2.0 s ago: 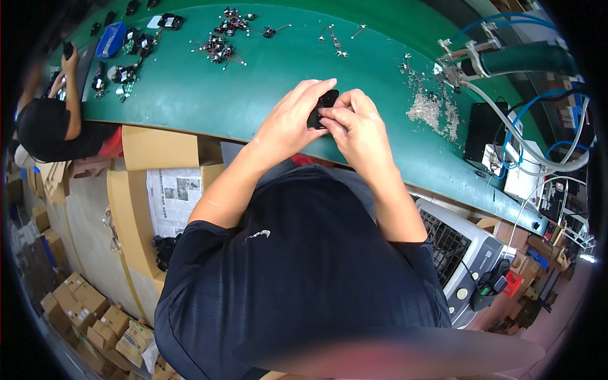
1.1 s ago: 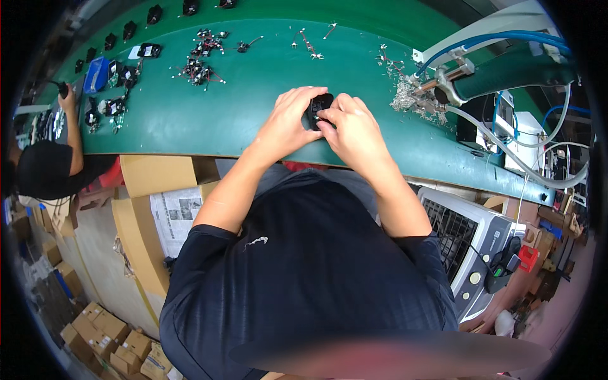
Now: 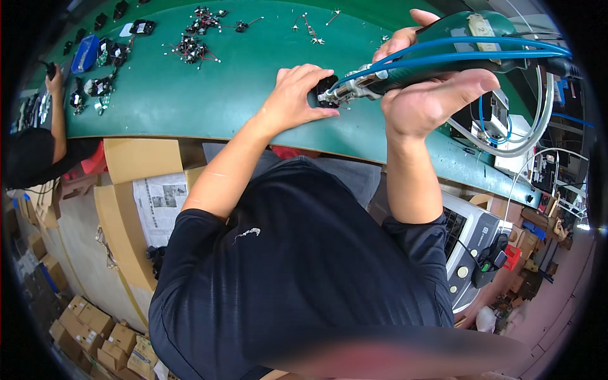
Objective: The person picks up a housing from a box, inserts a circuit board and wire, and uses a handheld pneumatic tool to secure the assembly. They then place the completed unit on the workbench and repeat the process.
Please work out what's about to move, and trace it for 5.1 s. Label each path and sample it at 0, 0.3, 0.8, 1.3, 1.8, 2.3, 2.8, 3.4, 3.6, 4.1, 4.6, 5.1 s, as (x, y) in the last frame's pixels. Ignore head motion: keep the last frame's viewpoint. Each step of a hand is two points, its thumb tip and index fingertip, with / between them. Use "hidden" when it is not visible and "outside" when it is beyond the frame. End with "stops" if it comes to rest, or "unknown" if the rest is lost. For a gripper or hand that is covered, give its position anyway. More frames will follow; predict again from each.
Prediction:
black plastic housing: (325, 92) (326, 93) (325, 92) (324, 98) (323, 99) (322, 95) outside outside outside outside hidden hidden
black plastic housing: hidden hidden hidden hidden hidden hidden hidden hidden hidden (195, 239) (153, 202) (295, 83)
green pneumatic screwdriver: (442, 57) (441, 56) (435, 54) (436, 43) (429, 45) (413, 28) (488, 75) (514, 41) stops
small circuit board with wire: (241, 27) (241, 27) (241, 27) (241, 27) (241, 27) (241, 27) (241, 27) (241, 27) (254, 20) (275, 24) (324, 106) (320, 107)
left hand: (334, 116)/(331, 73) (333, 116)/(331, 77) (332, 116)/(330, 75) (332, 118)/(331, 76) (333, 119)/(332, 77) (329, 116)/(325, 74) outside (154, 157)/(143, 152) (187, 213)/(176, 212) (204, 234)/(190, 236) (162, 194)/(146, 191) (289, 101)/(311, 74)
right hand: (500, 102)/(415, 18) (499, 108)/(413, 16) (503, 112)/(403, 16) (516, 84)/outside (495, 90)/(448, 8) (499, 71)/outside (506, 81)/(506, 60) (264, 36)/(248, 24) (259, 20)/(243, 16) (266, 32)/(260, 19) (310, 107)/(311, 91) (328, 117)/(325, 99)

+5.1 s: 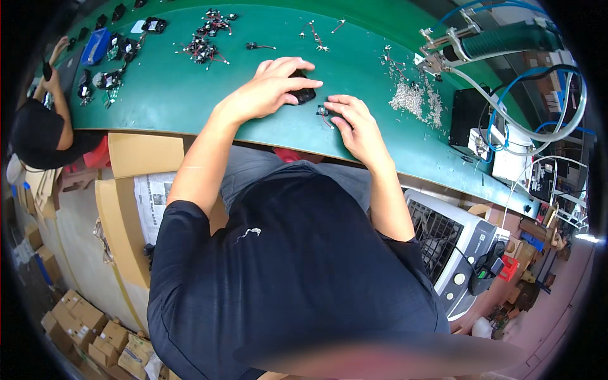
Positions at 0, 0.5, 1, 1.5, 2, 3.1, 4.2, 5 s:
black plastic housing: (300, 87) (305, 79) (315, 86) (320, 96) (321, 97) (322, 97) (323, 99) (320, 105)
green pneumatic screwdriver: (499, 42) (499, 42) (499, 42) (499, 42) (499, 42) (486, 47) (426, 65) (415, 54)
left hand: (294, 105)/(316, 80) (312, 105)/(302, 56) (319, 107)/(310, 64) (321, 117)/(322, 75) (318, 116)/(323, 79) (322, 122)/(325, 79) (324, 123)/(327, 83) (325, 125)/(328, 84)
right hand: (330, 122)/(329, 104) (321, 118)/(327, 107) (334, 114)/(335, 108) (324, 105)/(326, 100) (324, 108)/(325, 100) (554, 94)/(507, 13) (479, 109)/(398, 31) (471, 94)/(390, 21)

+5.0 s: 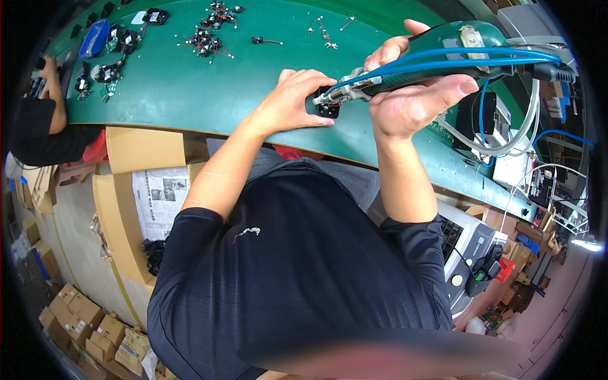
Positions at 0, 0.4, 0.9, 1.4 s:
black plastic housing: (325, 104) (323, 102) outside outside
green pneumatic screwdriver: (432, 61) (426, 54) (507, 94) (557, 103)
left hand: (330, 124)/(334, 82) (328, 121)/(333, 81) (293, 8)/outside outside
right hand: (484, 106)/(405, 23) (476, 96)/(398, 23) (511, 110)/(520, 85) (382, 101)/(412, 87)

